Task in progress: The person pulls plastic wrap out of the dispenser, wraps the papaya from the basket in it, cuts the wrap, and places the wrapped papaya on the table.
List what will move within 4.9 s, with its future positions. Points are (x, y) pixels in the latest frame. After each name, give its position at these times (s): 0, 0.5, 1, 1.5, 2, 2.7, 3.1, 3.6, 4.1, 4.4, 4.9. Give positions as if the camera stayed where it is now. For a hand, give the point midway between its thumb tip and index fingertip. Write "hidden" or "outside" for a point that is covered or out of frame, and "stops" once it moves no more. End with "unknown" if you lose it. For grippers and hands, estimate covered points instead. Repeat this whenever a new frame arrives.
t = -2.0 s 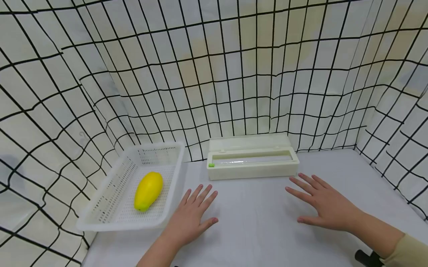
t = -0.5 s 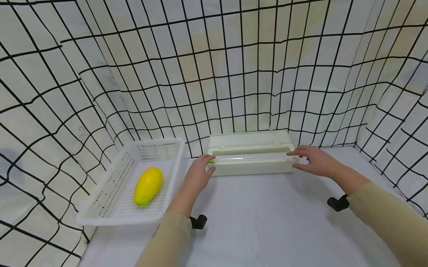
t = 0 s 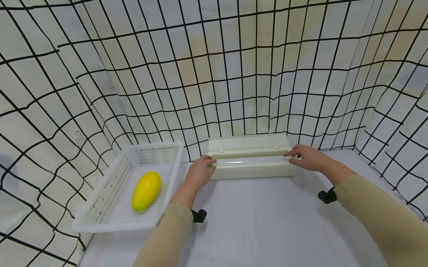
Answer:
left hand: (208, 163) (208, 162) (210, 160) (210, 161) (211, 162) (211, 156) (210, 159) (209, 156) (209, 153) (209, 150) (207, 147)
right hand: (278, 159) (277, 159) (277, 159) (277, 160) (276, 158) (275, 151) (276, 156) (275, 153) (274, 147) (275, 145) (276, 141)

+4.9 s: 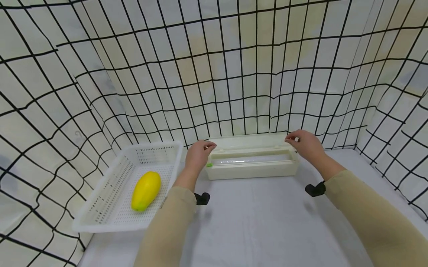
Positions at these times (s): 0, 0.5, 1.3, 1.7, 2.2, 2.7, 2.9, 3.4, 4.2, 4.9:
clear plastic wrap sheet: (251, 152) (250, 149) (251, 145) (251, 143) (251, 139) (251, 137) (251, 136) (252, 132) stops
left hand: (207, 146) (205, 142) (204, 134) (204, 130) (202, 124) (200, 118) (199, 116) (198, 109) (194, 101) (194, 106)
right hand: (277, 140) (278, 135) (282, 127) (284, 122) (286, 116) (286, 108) (287, 105) (288, 97) (292, 87) (300, 90)

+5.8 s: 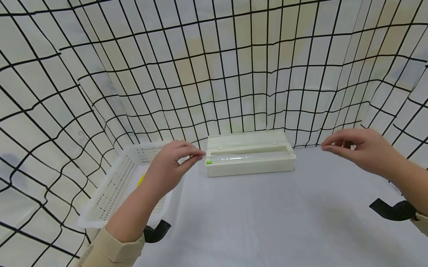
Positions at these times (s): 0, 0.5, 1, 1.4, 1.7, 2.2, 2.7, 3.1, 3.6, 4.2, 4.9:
clear plastic wrap sheet: (257, 154) (257, 179) (258, 194) (258, 198) (257, 199) (258, 202) stops
left hand: (195, 158) (200, 202) (207, 225) (210, 232) (210, 231) (209, 238) (208, 240) (207, 244) (207, 246) (201, 226) (166, 186)
right hand: (314, 149) (312, 191) (304, 215) (301, 224) (298, 226) (299, 232) (302, 236) (305, 235) (306, 221) (298, 202) (288, 171)

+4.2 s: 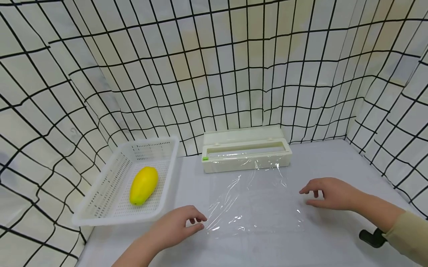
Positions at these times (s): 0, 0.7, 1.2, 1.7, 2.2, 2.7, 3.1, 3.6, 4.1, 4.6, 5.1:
yellow papaya: (144, 185) (144, 185) (144, 185) (142, 185) (143, 181) (145, 180) (145, 179) (149, 156) (190, 150) (243, 176) (250, 187)
left hand: (197, 223) (162, 183) (144, 172) (136, 177) (139, 177) (141, 177) (141, 176) (144, 156) (185, 150) (235, 175) (241, 184)
right hand: (294, 198) (284, 167) (279, 155) (277, 152) stops

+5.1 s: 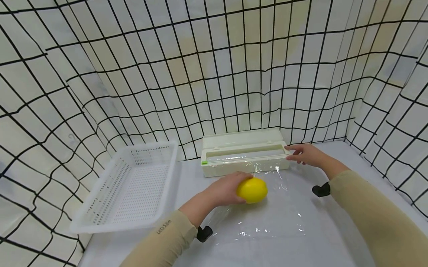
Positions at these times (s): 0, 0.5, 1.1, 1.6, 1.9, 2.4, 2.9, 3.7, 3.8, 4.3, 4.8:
left hand: (241, 188) (238, 189) (238, 190) (236, 188) (230, 189) (220, 211) (204, 232) (199, 240) (199, 240) (200, 237) (199, 227)
right hand: (277, 153) (277, 153) (277, 152) (280, 152) (284, 153) (288, 177) (288, 214) (291, 235) (292, 235) (291, 231) (289, 219)

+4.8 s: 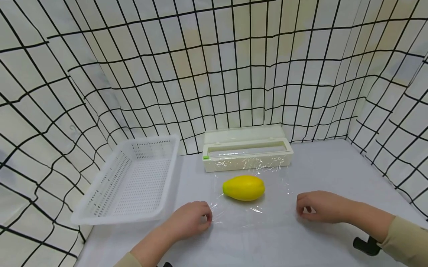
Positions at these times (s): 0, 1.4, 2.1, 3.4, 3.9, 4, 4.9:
yellow papaya: (243, 188) (243, 188) (243, 188) (246, 187) (247, 186) (247, 185) (248, 178)
clear plastic wrap sheet: (253, 199) (253, 181) (251, 179) (253, 182) (253, 180) (253, 180) (252, 176)
left hand: (201, 221) (200, 185) (202, 184) (232, 194) (238, 190) (238, 189) (238, 181)
right hand: (290, 215) (286, 172) (281, 172) (280, 174) (280, 172) (281, 170) (275, 148)

